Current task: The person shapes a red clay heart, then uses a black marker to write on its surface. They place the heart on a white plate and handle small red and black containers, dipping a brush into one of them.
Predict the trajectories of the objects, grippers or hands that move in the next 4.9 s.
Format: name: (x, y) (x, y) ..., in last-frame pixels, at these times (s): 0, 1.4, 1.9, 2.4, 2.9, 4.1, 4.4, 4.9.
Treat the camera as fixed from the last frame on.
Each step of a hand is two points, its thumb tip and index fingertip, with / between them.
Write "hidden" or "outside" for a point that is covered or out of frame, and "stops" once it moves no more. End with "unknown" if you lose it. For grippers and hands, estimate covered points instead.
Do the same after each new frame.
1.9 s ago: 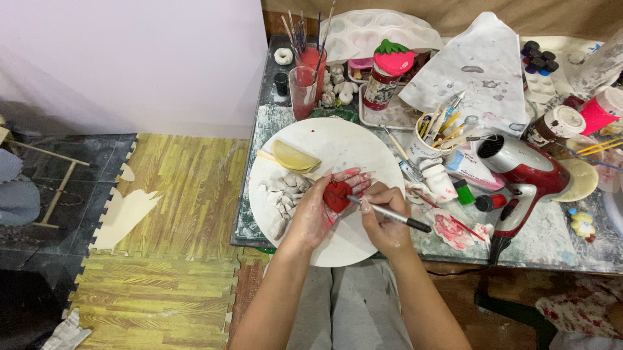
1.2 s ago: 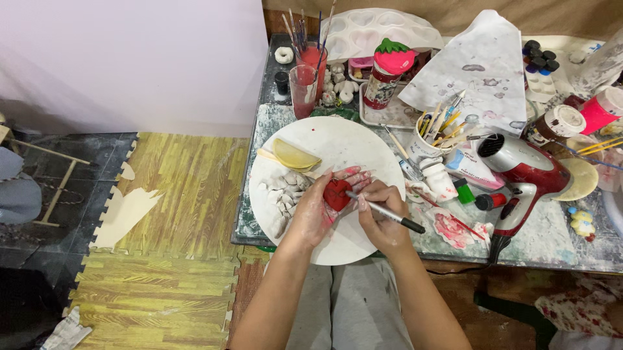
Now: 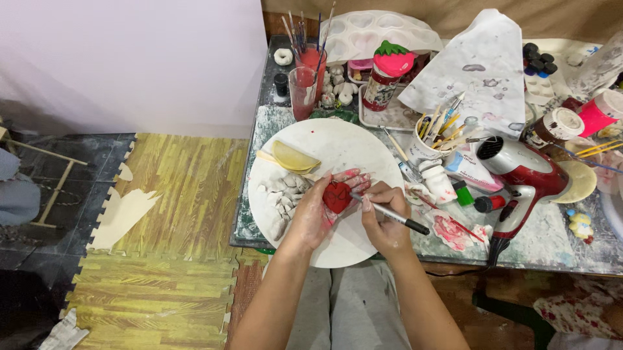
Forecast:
gray and black marker: (390, 214) (385, 214) (387, 216) (387, 215) (395, 219) (368, 219) (391, 219) (376, 222)
right hand: (364, 201)/(375, 201) (360, 201)/(371, 200) (363, 204)/(373, 205) (361, 205)/(372, 204) (366, 204)/(378, 205) (347, 209)/(356, 206) (362, 206)/(373, 207) (351, 210)/(363, 207)

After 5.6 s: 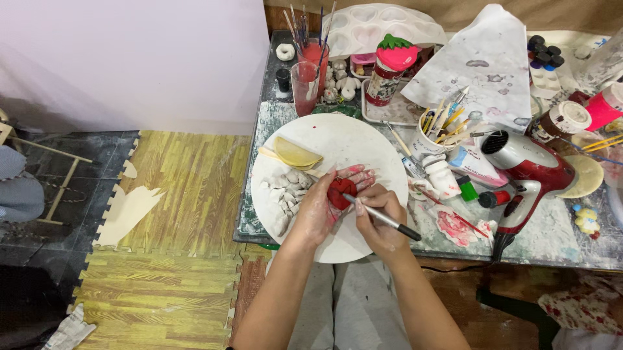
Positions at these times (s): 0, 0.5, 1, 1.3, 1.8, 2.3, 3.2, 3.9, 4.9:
red clay heart keychain: (341, 192) (342, 191) (342, 191) (341, 191) (341, 193) (341, 194) (335, 202) (304, 204) (357, 229)
gray and black marker: (382, 217) (379, 217) (376, 217) (381, 217) (382, 219) (412, 218) (410, 211) (428, 215) (409, 240)
left hand: (331, 169)/(360, 169) (332, 167)/(361, 169) (332, 167)/(360, 168) (332, 168)/(361, 168) (332, 168)/(361, 169) (332, 169)/(362, 170) (324, 177)/(356, 178) (284, 195)/(307, 170) (323, 210)/(340, 185)
right hand: (355, 205)/(367, 204) (354, 205)/(365, 204) (351, 206)/(361, 205) (356, 205)/(368, 203) (359, 206)/(370, 204) (391, 201)/(399, 205) (405, 206)/(405, 197) (398, 224)/(407, 213) (356, 248)/(393, 246)

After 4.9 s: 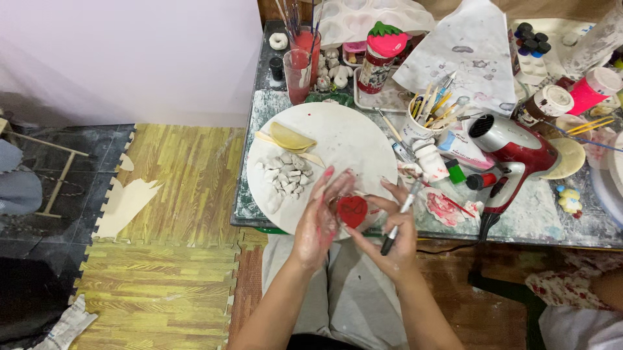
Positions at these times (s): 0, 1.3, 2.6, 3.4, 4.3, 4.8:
red clay heart keychain: (351, 210) (350, 198) (343, 195) stops
gray and black marker: (400, 217) (391, 197) (408, 199) hidden (417, 192) (380, 202)
round white plate: (321, 171) (321, 171) (311, 172) (385, 208) (257, 191) (277, 181)
left hand: (318, 191)/(334, 167) (324, 168)/(342, 157) (235, 186)/(232, 178) (305, 224)/(296, 202) (185, 223)/(183, 206) (207, 212)/(200, 194)
right hand: (351, 227)/(385, 223) (351, 212)/(381, 205) (383, 194)/(398, 203) (471, 230)/(486, 250) (395, 186)/(404, 197) (352, 205)/(370, 206)

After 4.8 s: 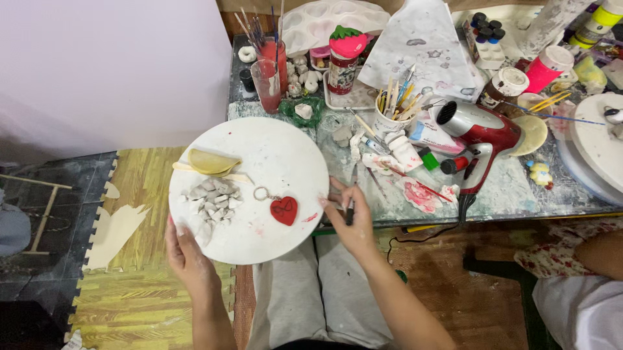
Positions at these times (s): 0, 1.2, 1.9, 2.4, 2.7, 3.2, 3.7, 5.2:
gray and black marker: (351, 197) (446, 185) (447, 176) (399, 176) (414, 183) (453, 171) (417, 127) (446, 166)
round white plate: (249, 190) (284, 175) stops
small white bottle: (404, 152) (428, 157) (428, 164) stops
left hand: (182, 229)/(175, 212) (216, 209)/(214, 191) (218, 207)/(216, 189) (217, 206)/(215, 187) (217, 206)/(215, 186) (222, 204)/(213, 189) (223, 207)/(216, 190) (272, 208)/(248, 187)
right hand: (325, 204)/(342, 203) (422, 173)/(446, 175) (415, 175)/(446, 172) (381, 183)/(389, 174) (384, 188)/(399, 188) (414, 174)/(426, 165) (412, 142)/(413, 127) (409, 170)/(429, 173)

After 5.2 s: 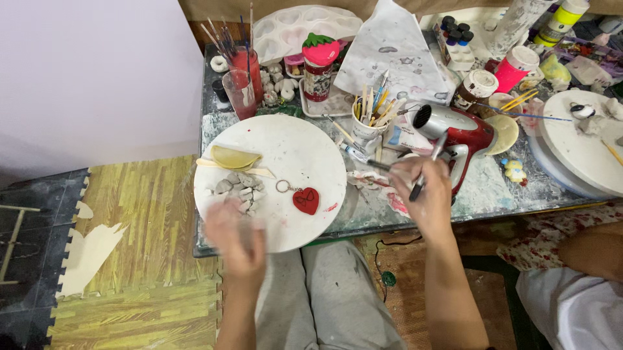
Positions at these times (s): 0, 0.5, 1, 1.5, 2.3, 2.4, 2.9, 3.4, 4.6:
gray and black marker: (428, 167) (409, 215) (379, 223) (362, 234) (369, 246) (397, 231) (383, 172) (391, 175) (391, 175)
black marker cap: (380, 166) (323, 218) (314, 224) (317, 240) (335, 227) (361, 208) (383, 154) (392, 155) (392, 155)
red paint bottle with black cap: (436, 163) (436, 163) (436, 163) (436, 163) (436, 163) (436, 163) (436, 163) (436, 163) (356, 219)
left hand: (258, 218)/(233, 198) (324, 230)/(325, 206) (320, 230)/(318, 214) (317, 252)/(319, 232) (322, 245)/(320, 216) (310, 236)/(304, 207) (285, 227)/(283, 207) (285, 225)/(286, 210) (359, 240)/(344, 207)
right hand: (393, 173)/(413, 175) (405, 205)/(387, 202) (416, 195)/(391, 218) (373, 210)/(361, 233) (369, 236)/(370, 236) (399, 218)/(397, 226) (375, 191)/(380, 177) (451, 171)/(450, 155) (352, 207)/(363, 206)

